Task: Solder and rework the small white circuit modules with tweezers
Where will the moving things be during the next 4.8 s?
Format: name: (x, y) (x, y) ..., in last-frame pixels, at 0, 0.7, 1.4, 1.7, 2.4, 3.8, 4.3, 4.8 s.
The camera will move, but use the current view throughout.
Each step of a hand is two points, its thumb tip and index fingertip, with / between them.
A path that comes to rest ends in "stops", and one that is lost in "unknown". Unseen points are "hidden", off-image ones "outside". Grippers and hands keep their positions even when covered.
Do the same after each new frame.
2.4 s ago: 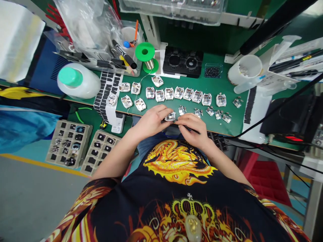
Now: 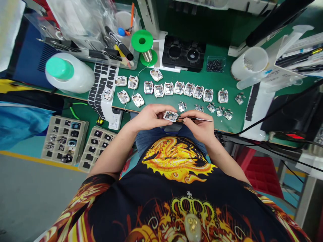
metal tweezers: (194, 120) (194, 117) (193, 116) (193, 116) (193, 120) (192, 125) (192, 122) (191, 126)
right hand: (182, 118)/(181, 116) (180, 117)/(180, 115) (179, 116)/(178, 114) (179, 115)/(179, 113) (181, 118)/(179, 116) (181, 122)/(177, 118) (179, 119)/(175, 117) (179, 124)/(174, 122)

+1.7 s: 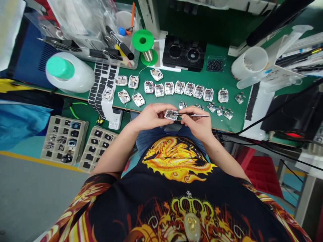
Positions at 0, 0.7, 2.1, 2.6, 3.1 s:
metal tweezers: (193, 116) (193, 119) (193, 125) (193, 122) (191, 125)
right hand: (180, 115)/(179, 113) (181, 118)/(179, 116) (182, 122)/(178, 118) (180, 119)/(176, 117) (180, 123)/(174, 122)

